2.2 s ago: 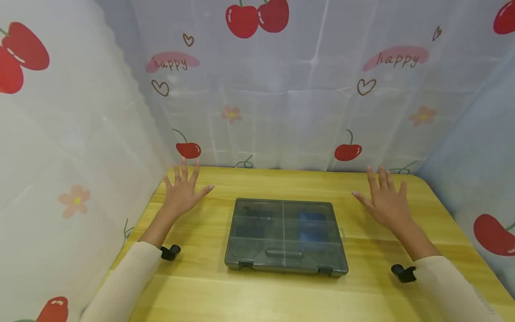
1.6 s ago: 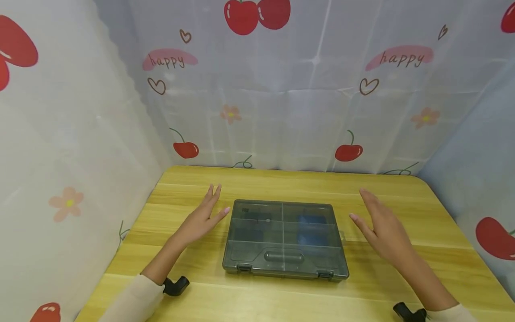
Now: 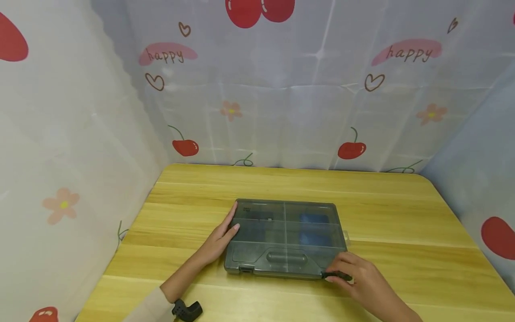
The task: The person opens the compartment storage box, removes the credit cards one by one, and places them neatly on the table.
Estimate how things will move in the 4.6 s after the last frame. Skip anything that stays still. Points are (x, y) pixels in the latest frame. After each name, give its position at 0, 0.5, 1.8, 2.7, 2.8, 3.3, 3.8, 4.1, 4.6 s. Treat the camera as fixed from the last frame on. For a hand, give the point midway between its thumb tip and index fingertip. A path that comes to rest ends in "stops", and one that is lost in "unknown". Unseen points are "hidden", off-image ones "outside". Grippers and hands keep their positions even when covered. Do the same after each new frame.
right hand: (329, 279) (328, 282) (302, 277) (255, 279) (253, 279) (252, 275) stops

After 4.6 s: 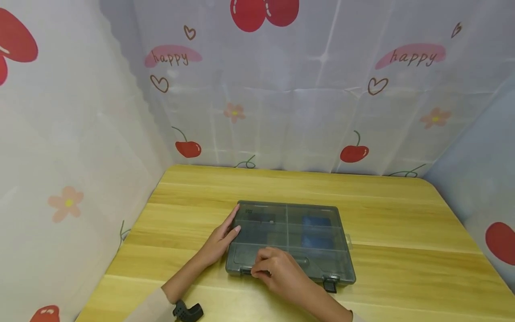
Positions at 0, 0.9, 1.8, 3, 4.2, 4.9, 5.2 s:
left hand: (240, 216) (240, 216) (241, 217) (226, 240) (230, 250) (229, 247) (229, 244)
right hand: (253, 277) (254, 276) (257, 286) (347, 253) (347, 265) stops

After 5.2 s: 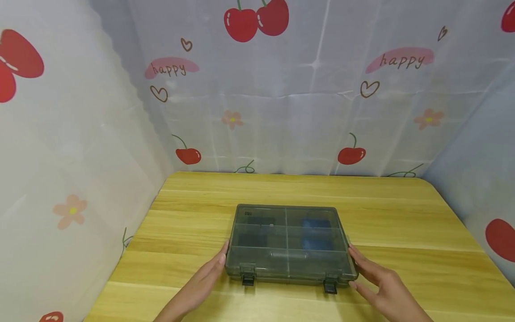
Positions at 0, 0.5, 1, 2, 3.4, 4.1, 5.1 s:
translucent gray compartment storage box: (289, 243) (289, 243) (289, 243) (288, 242) (287, 239) (287, 236) (288, 231)
left hand: (229, 247) (232, 252) (233, 245) (231, 225) (235, 193) (237, 190) (240, 196)
right hand: (348, 264) (350, 260) (352, 254) (358, 232) (359, 194) (350, 193) (340, 197)

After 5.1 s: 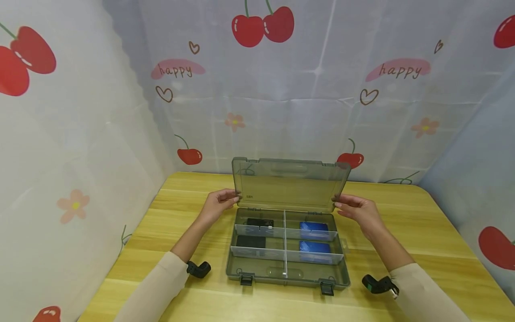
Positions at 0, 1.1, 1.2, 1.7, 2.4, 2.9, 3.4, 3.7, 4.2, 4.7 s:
left hand: (241, 197) (243, 196) (243, 196) (242, 200) (241, 201) (236, 202) (233, 211) (234, 213) (237, 218) (237, 218)
right hand: (339, 200) (333, 197) (333, 197) (330, 201) (330, 203) (334, 204) (340, 205) (338, 207) (333, 210) (328, 208)

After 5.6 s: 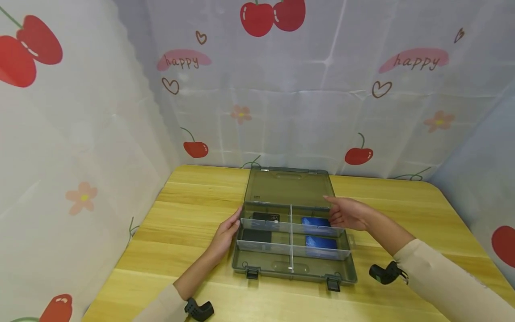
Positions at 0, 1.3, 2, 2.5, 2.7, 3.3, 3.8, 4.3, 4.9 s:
blue credit card: (317, 224) (308, 222) (307, 220) (307, 218) (306, 218) (307, 218) (307, 218) (307, 218) (310, 215)
right hand: (328, 209) (324, 209) (319, 213) (316, 213) (316, 212) (316, 213) (316, 215) (318, 213) (324, 211)

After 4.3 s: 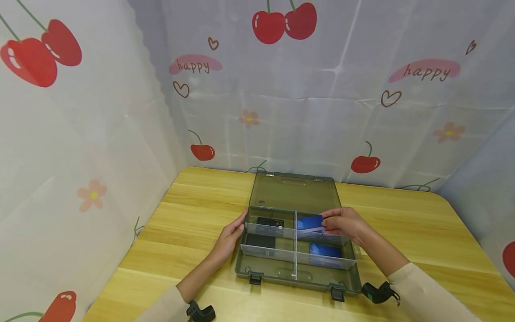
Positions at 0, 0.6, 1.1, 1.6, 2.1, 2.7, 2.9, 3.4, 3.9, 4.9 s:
blue credit card: (312, 224) (315, 222) (321, 218) (325, 220) (329, 218) (339, 212) (342, 211) (348, 209) (354, 208) (361, 208)
right hand: (323, 220) (330, 218) (337, 214) (342, 215) (344, 213) (355, 209) (359, 208) (366, 207) (372, 206) (378, 207)

